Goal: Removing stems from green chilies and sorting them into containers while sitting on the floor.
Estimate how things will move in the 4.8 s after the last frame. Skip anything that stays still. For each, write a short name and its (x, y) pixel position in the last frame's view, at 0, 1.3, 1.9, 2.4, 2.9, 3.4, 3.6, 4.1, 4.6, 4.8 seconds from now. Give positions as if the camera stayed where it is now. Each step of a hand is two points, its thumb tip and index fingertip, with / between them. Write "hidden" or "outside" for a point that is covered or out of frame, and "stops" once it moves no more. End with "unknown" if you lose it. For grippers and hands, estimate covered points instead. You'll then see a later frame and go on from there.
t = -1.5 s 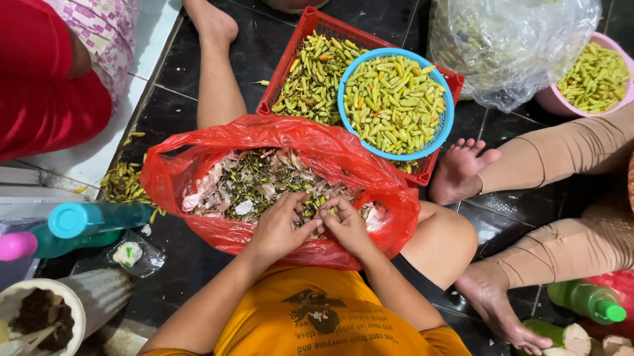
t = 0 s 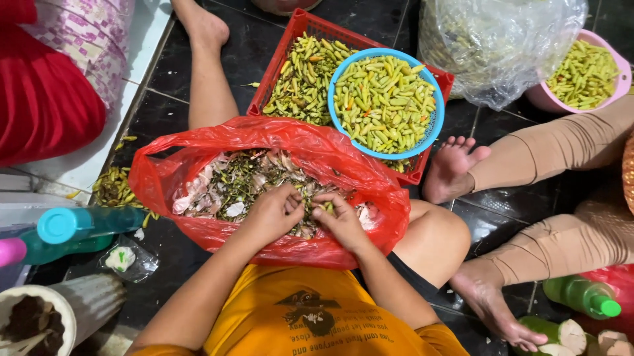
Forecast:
handful of green chilies: (326, 207) (345, 199) (348, 198) (343, 200) (340, 201) (332, 204) (331, 208) (354, 185) (351, 186) (341, 191)
left hand: (302, 210)/(296, 203) (308, 211)/(315, 205) (312, 211)/(312, 210) (293, 201)/(296, 196) (301, 206)/(298, 200) (315, 204)/(314, 202) (309, 201)/(309, 206) (301, 214)/(294, 216) (299, 190)/(294, 185) (298, 193)/(295, 185)
right hand: (315, 213)/(315, 197) (355, 197)/(345, 186) (338, 202)/(336, 191) (332, 200)/(330, 191) (329, 203)/(327, 195) (326, 205)/(324, 197) (324, 205)/(323, 199) (361, 173)/(350, 171) (339, 186)/(337, 177) (327, 192)/(326, 181)

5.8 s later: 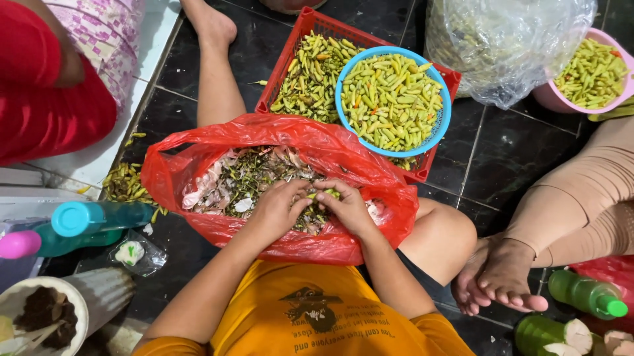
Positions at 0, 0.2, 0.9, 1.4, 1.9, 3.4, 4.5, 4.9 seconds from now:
handful of green chilies: (328, 194) (329, 195) (326, 199) (349, 190) (349, 196) (341, 200) (331, 209) (337, 208)
left hand: (308, 201)/(308, 185) (306, 204)/(301, 199) (308, 200)/(300, 203) (305, 203)/(306, 194) (315, 201)/(313, 197) (297, 210)/(289, 202) (304, 196)/(306, 193) (306, 195)/(309, 196)
right hand: (318, 196)/(315, 189) (321, 195)/(318, 191) (317, 202)/(312, 188) (349, 177)/(344, 173) (346, 179)/(341, 172) (340, 194)/(333, 183) (314, 209)/(313, 200) (320, 204)/(320, 198)

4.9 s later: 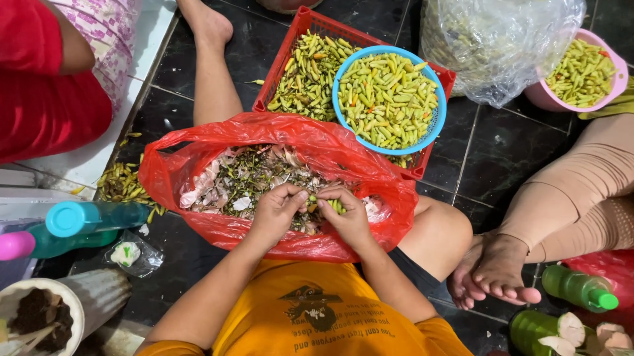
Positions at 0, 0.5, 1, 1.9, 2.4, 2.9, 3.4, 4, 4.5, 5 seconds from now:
handful of green chilies: (335, 206) (334, 207) (334, 200) (342, 209) (346, 214) (331, 211) hidden hidden hidden hidden
left hand: (303, 194)/(307, 194) (308, 199)/(311, 199) (309, 198)/(313, 196) (314, 212)/(310, 202) (310, 202)/(310, 209) (320, 213)/(318, 220) (307, 203)/(297, 208) (318, 200)/(316, 196) (311, 217)/(308, 199) (297, 231)/(301, 229)
right hand: (318, 202)/(318, 197) (323, 200)/(322, 197) (325, 201)/(325, 195) (326, 232)/(330, 225) (343, 200)/(338, 196) (331, 197)/(326, 200) (404, 91)/(401, 95) (367, 145)/(365, 131) (335, 209)/(338, 203) (328, 214)/(328, 207)

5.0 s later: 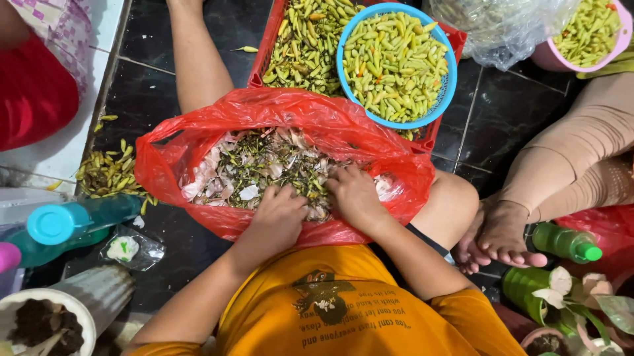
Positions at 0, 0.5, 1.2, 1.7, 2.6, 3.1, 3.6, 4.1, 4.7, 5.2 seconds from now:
few small green chilies: hidden hidden (305, 204) (308, 217) (315, 178) (316, 183) (312, 195) (318, 196) stops
left hand: (301, 217)/(305, 213) (273, 229)/(266, 224) (282, 225)/(277, 214) (299, 225)/(304, 230) (288, 202)/(282, 189) (311, 198)/(314, 200) (297, 203)/(300, 197) (284, 210)/(278, 205) (305, 196)/(306, 199) (301, 225)/(288, 223)
right hand: (330, 195)/(330, 188) (330, 190)/(333, 181) (304, 211)/(308, 202) (313, 208)/(316, 206) (316, 190)/(313, 179) (316, 193)/(311, 183) (312, 175)/(307, 178) (307, 194)/(307, 187) (313, 208)/(312, 197) (315, 187)/(311, 184)

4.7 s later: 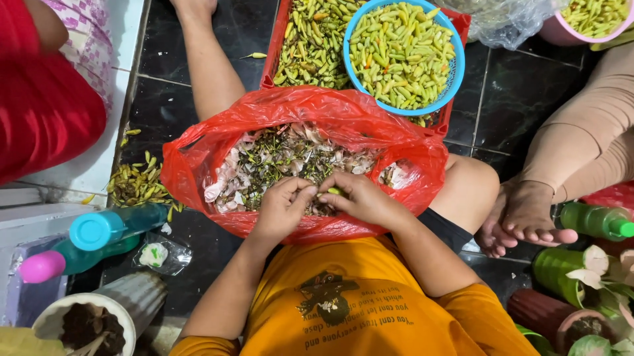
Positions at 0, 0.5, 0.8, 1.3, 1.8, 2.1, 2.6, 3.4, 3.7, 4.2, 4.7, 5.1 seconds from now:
blemished green chili: hidden hidden hidden hidden hidden hidden hidden hidden hidden (329, 180) (345, 183) (329, 182)
left hand: (315, 191)/(316, 195) (314, 221)/(301, 220) (311, 220)/(296, 222) (305, 208)/(299, 209) (315, 203)/(314, 205) (321, 202)/(316, 190) (311, 193)/(312, 186) (286, 183)/(274, 189) (321, 194)/(312, 189) (324, 187)/(319, 182) (326, 202)/(318, 194) (322, 193)/(326, 182)
right hand: (323, 203)/(322, 192) (325, 183)/(321, 180) (311, 197)/(319, 198) (318, 197)/(314, 195) (325, 191)/(323, 190) (322, 204)/(326, 189) (327, 198)/(324, 189) (412, 76)/(413, 63) (332, 180)/(336, 176) (330, 186)/(333, 175) (348, 178)/(340, 174) (336, 193)/(335, 165)

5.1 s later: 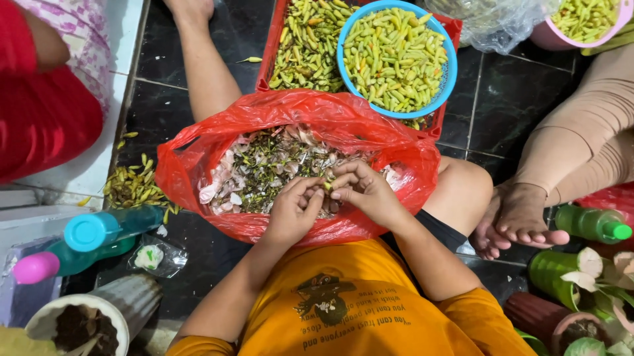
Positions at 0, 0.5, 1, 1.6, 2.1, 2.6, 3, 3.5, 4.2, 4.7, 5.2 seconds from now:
blemished green chili: (328, 185) (158, 206) hidden hidden hidden hidden hidden hidden hidden hidden hidden
few small green chilies: hidden hidden hidden hidden (331, 191) (342, 180) hidden hidden (349, 183) (360, 179) (340, 192)
left hand: (321, 196)/(325, 185) (179, 191)/(167, 193) (227, 186)/(218, 191) (318, 205)/(311, 196) (324, 205)/(324, 198) (324, 202)/(326, 199) (316, 193)/(308, 190) (328, 196)/(324, 190) (333, 208)/(331, 204) (331, 188)/(324, 187) (321, 187)/(322, 190)
right hand: (335, 196)/(334, 169) (318, 204)/(314, 183) (354, 205)/(353, 197) (352, 213)/(355, 201) (336, 195)/(331, 190) (348, 172)/(344, 172) (333, 208)/(337, 197) (346, 190)/(345, 186) (356, 178)/(355, 173) (350, 189)/(349, 174) (334, 207)/(331, 192)

